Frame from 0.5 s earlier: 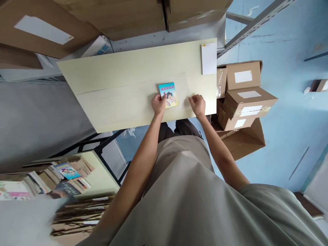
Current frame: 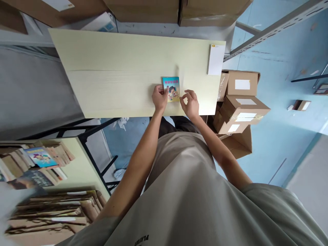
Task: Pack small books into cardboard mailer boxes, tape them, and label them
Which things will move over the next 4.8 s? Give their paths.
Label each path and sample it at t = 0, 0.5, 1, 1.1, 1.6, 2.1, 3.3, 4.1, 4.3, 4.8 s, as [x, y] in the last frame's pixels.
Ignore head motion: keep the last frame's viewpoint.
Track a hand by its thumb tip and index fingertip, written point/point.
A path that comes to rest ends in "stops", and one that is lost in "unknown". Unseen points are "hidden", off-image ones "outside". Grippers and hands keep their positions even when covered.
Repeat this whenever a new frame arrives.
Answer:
small blue picture book: [172, 90] [170, 87] [172, 87] [172, 87] [170, 87] [165, 88] [157, 88] [153, 91] stops
translucent white wrapping sheet: [180, 87] [172, 81] [173, 85] [173, 85] [171, 86] [165, 88] [156, 84] [153, 91] stops
left hand: [169, 86]/[165, 88] [170, 90]/[165, 89] [173, 94]/[171, 93] [179, 93]/[173, 93] [177, 92]/[173, 91] [165, 103]/[168, 104] [146, 97]/[147, 91] outside unknown
right hand: [180, 96]/[180, 98] [169, 97]/[167, 97] [176, 81]/[179, 82] [177, 81]/[179, 82] [169, 81]/[167, 80] [160, 72]/[164, 73] [148, 92]/[145, 90] [89, 6]/outside unknown

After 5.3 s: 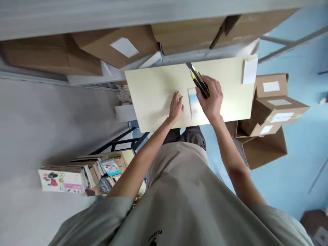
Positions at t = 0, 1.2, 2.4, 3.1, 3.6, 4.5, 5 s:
yellow and black utility knife: [198, 81] [188, 96] [190, 111] [196, 131] [188, 71] outside outside
left hand: [183, 105]/[184, 96] [186, 105]/[187, 95] [188, 106]/[187, 95] [190, 107]/[188, 95] unknown
right hand: [199, 88]/[196, 76] [188, 101]/[190, 92] [193, 118]/[191, 108] [197, 137]/[196, 127] [186, 85]/[189, 64] [198, 91]/[198, 86] [202, 102]/[204, 101]

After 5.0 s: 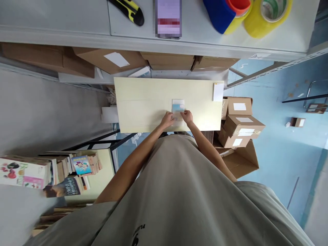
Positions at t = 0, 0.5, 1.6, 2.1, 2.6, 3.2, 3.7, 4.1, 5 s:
small blue picture book: [178, 113] [180, 108] [175, 106] [171, 107] [161, 109] [141, 103] [126, 95] [128, 97] [128, 97]
translucent white wrapping sheet: [178, 112] [179, 106] [176, 104] [173, 105] [165, 107] [144, 103] [127, 96] stops
left hand: [175, 119]/[175, 116] [175, 107]/[173, 106] [172, 106]/[168, 107] [167, 110]/[165, 100] [152, 110]/[151, 109] [137, 111]/[139, 106] [121, 101]/[123, 99] [116, 106]/[119, 103] [105, 193]/[107, 186]
right hand: [181, 112]/[182, 112] [183, 108]/[186, 108] [182, 107]/[183, 104] [179, 109]/[179, 112] [170, 111]/[171, 112] [150, 110]/[156, 104] [136, 103]/[135, 100] [137, 107]/[138, 106] [104, 191]/[112, 179]

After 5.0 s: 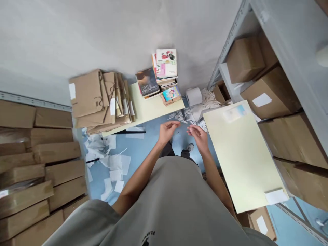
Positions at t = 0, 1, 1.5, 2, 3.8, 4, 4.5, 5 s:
brown cardboard mailer box: [86, 94] [52, 93] [49, 96] hidden [302, 156] [299, 154] [303, 150] [303, 150]
left hand: [177, 124]/[180, 124] [100, 111]/[95, 102] [96, 115]/[97, 109] unknown
right hand: [190, 128]/[189, 127] [95, 113]/[109, 113] [85, 117]/[99, 117] [117, 110]/[129, 106] [267, 171]/[260, 165] [265, 170]/[256, 163] [270, 166]/[263, 162] [271, 165]/[264, 168]

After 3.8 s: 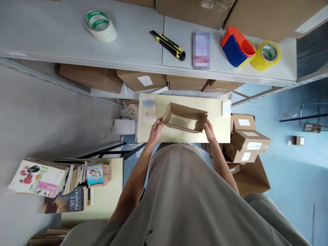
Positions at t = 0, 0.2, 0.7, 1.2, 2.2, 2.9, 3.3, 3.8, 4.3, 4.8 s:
brown cardboard mailer box: [184, 118] [184, 118] [183, 110] [185, 105] [194, 105] [202, 115] [198, 116] [192, 114] [193, 115] [195, 112]
left hand: [164, 122]/[165, 122] [164, 120]/[164, 120] [171, 116]/[168, 116] [173, 114]/[170, 113] [177, 126]/[177, 121] [176, 121]/[174, 114] [175, 117]/[174, 116] [174, 115]/[172, 113] [176, 117]/[174, 117] [175, 116]/[173, 117]
right hand: [202, 121]/[198, 119] [202, 121]/[197, 120] [199, 117]/[197, 114] [200, 114]/[202, 115] [204, 125]/[202, 119] [203, 120]/[201, 114] [203, 116]/[201, 115] [203, 115]/[204, 112] [202, 118]/[202, 117] [202, 119]/[201, 116]

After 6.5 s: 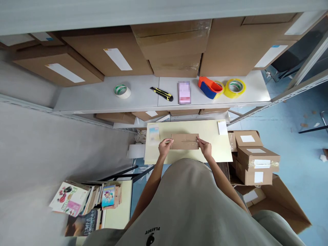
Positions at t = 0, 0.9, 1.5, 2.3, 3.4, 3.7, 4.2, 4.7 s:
orange and blue tape dispenser: [210, 87] [210, 87] [210, 87] [210, 87] [208, 85] [204, 113] [186, 132] [178, 150]
left hand: [173, 140]/[171, 141] [172, 139]/[171, 140] [172, 138]/[172, 139] [173, 138]/[171, 140] [197, 108]/[201, 104] [192, 131]/[191, 132] [181, 143]/[181, 141] [165, 139]/[169, 138]
right hand: [197, 140]/[196, 138] [197, 139]/[198, 137] [198, 141]/[201, 137] [198, 142]/[197, 137] [207, 90]/[209, 88] [203, 123]/[205, 120] [182, 141]/[185, 137] [175, 159]/[179, 152]

